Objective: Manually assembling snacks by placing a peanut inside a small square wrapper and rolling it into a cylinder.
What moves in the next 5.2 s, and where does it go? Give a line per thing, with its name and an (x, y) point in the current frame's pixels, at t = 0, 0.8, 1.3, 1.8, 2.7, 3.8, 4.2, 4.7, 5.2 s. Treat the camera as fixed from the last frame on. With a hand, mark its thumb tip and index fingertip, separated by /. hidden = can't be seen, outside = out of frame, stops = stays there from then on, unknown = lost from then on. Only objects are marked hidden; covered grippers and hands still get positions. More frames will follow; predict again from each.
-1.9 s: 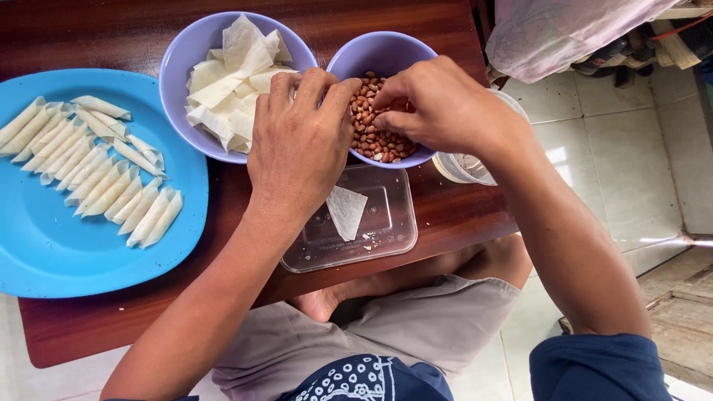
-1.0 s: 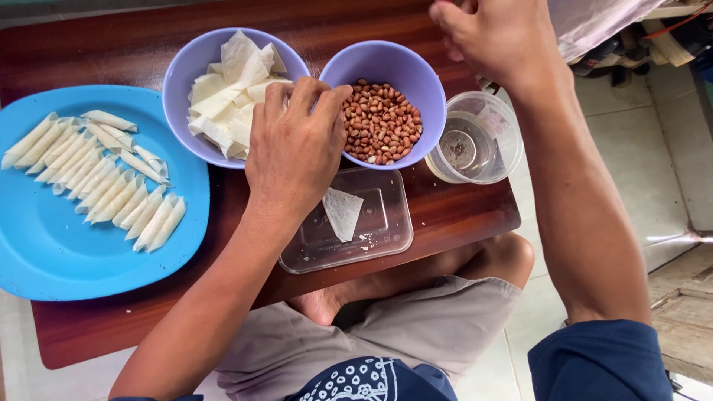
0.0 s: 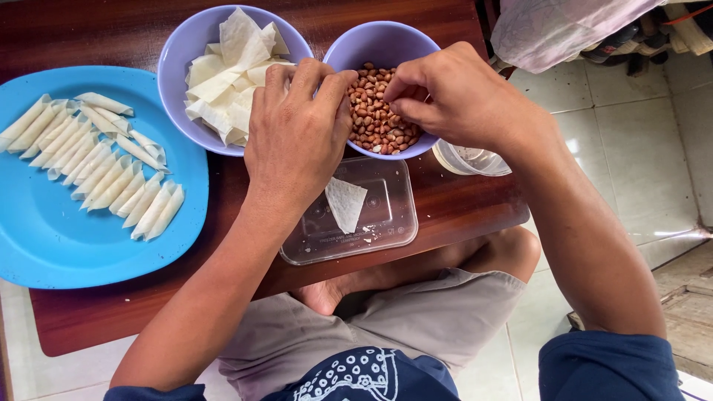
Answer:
red-brown peanut: (391, 104) (344, 219) (345, 221) hidden hidden hidden hidden hidden hidden
left hand: (338, 99)/(346, 74) (336, 234)/(336, 221) (337, 229)/(338, 221) (337, 228)/(335, 224) (338, 229)/(336, 225) (336, 226)/(334, 219) stops
right hand: (407, 106)/(395, 93) (357, 227)/(346, 219) (354, 225)/(347, 218) (351, 236)/(345, 221) (352, 226)/(350, 215) (345, 222)/(342, 217) (350, 225)/(344, 218) (347, 222)/(347, 217) (348, 219)/(346, 215)

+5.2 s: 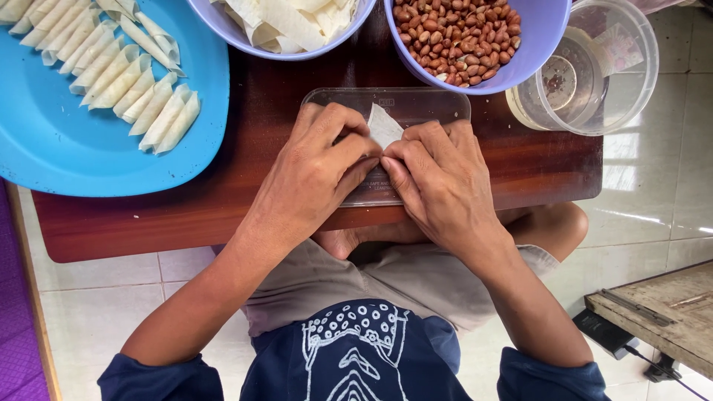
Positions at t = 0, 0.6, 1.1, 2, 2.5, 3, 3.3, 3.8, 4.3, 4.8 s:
white pastry wrapper: (383, 127) (382, 125) (381, 121) (377, 120) (376, 117) (378, 112) (371, 119) (404, 169) (401, 160) (396, 158)
left hand: (373, 161)/(375, 155) (370, 154)/(373, 146) (371, 151)/(369, 142) (368, 144)/(369, 137) (367, 141)/(367, 126) (367, 136)/(366, 128) (368, 135)/(366, 120) (396, 173)/(408, 143) (396, 171)/(399, 150) (403, 175)/(394, 156)
right hand: (389, 158)/(387, 153) (388, 157)/(385, 143) (389, 147)/(382, 140) (388, 139)/(380, 127) (386, 134)/(379, 124) (383, 131)/(378, 112) (379, 127)/(381, 115) (410, 165)/(398, 171) (407, 148)/(398, 148) (415, 162)/(403, 153)

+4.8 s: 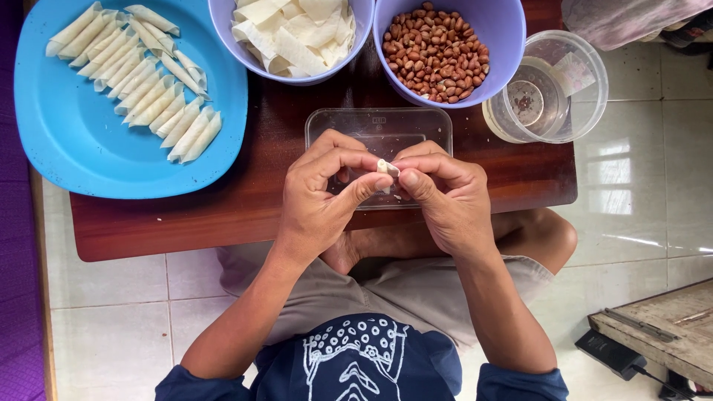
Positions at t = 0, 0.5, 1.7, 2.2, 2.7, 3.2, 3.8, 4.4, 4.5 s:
white pastry wrapper: (385, 169) (385, 173) (391, 206) (390, 186) (390, 188) (389, 193) (402, 189) (391, 181) (380, 182)
left hand: (391, 181)/(384, 166) (394, 184)/(383, 172) (391, 197)/(392, 189) (390, 201)/(384, 179) (388, 195)/(388, 184) (387, 200)/(388, 187) (380, 180)/(383, 170) (389, 198)/(388, 185) (373, 198)/(373, 192)
right hand: (403, 173)/(393, 167) (391, 178)/(395, 174) (390, 196)/(382, 199) (394, 185)/(385, 188) (393, 188)/(391, 186) (393, 194)/(384, 184) (402, 189)/(391, 182) (397, 178)/(379, 177) (386, 178)/(371, 175)

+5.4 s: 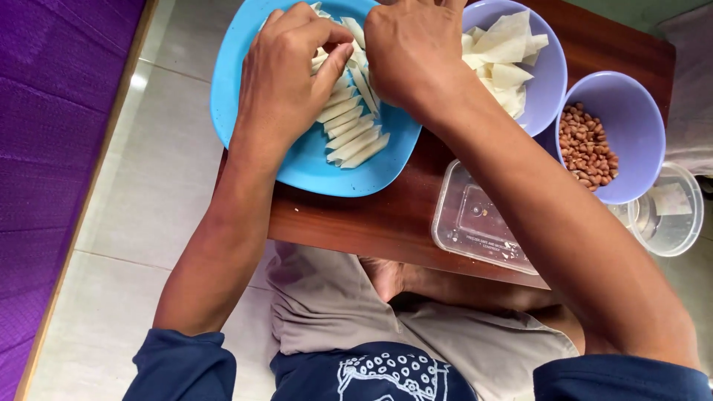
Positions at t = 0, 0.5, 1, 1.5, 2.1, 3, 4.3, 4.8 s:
white pastry wrapper: (430, 127) (371, 78) (380, 75) stops
white pastry wrapper: hidden hidden hidden hidden (509, 77) (537, 77) (550, 73) (555, 66)
left hand: (347, 48)/(346, 45) (348, 51)/(346, 46) (352, 53)/(348, 48) (483, 25)/(491, 3) (528, 23)/(537, 6) (531, 63)/(555, 40) (556, 107)/(559, 25) (537, 82)/(543, 72)
right hand: (388, 40)/(390, 38) (381, 53)/(383, 38) (410, 17)/(407, 25) (482, 92)/(476, 90) (511, 75)/(508, 73) (550, 98)/(562, 36) (579, 61)/(585, 48) (575, 68)/(577, 58)

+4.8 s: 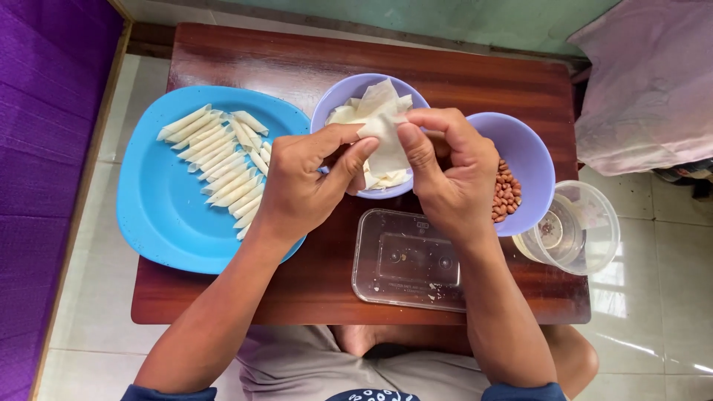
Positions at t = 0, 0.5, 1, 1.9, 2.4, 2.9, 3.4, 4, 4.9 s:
white pastry wrapper: (385, 136) (376, 138) (384, 150) (360, 167) (361, 164) (361, 173) (358, 174) (359, 177) (355, 185)
left hand: (373, 151)/(377, 142) (377, 161)/(363, 118) (365, 145)/(362, 113) (378, 162)/(372, 159) (371, 163)/(360, 165) (379, 174)/(366, 169) (379, 178)/(367, 172) (375, 175)/(366, 177) (363, 174)/(365, 182)
right hand: (402, 135)/(403, 126) (395, 151)/(405, 122) (408, 130)/(407, 122) (376, 158)/(373, 154) (365, 188)/(379, 147) (376, 161)/(374, 163) (378, 162)/(372, 169) (378, 162)/(374, 169) (371, 166)/(367, 176)

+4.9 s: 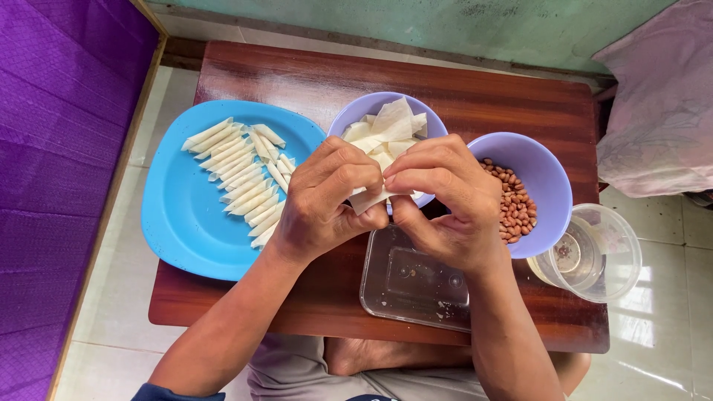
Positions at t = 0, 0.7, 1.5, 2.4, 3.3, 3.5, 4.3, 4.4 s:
white pastry wrapper: (372, 195) (403, 178) (431, 289) (427, 288) (431, 279) stops
left hand: (381, 184)/(382, 193) (388, 185)/(391, 148) (410, 294)/(428, 281) (406, 305)/(413, 279) (498, 197)/(500, 188) (496, 183)/(506, 175) (488, 177)/(502, 167) (489, 176)/(504, 166)
right hand: (389, 177)/(386, 187) (422, 155)/(417, 154) (459, 305)/(463, 293) (441, 303)/(436, 287) (521, 224)/(524, 191) (472, 214)/(484, 182) (536, 212)/(517, 176) (493, 228)/(483, 183)

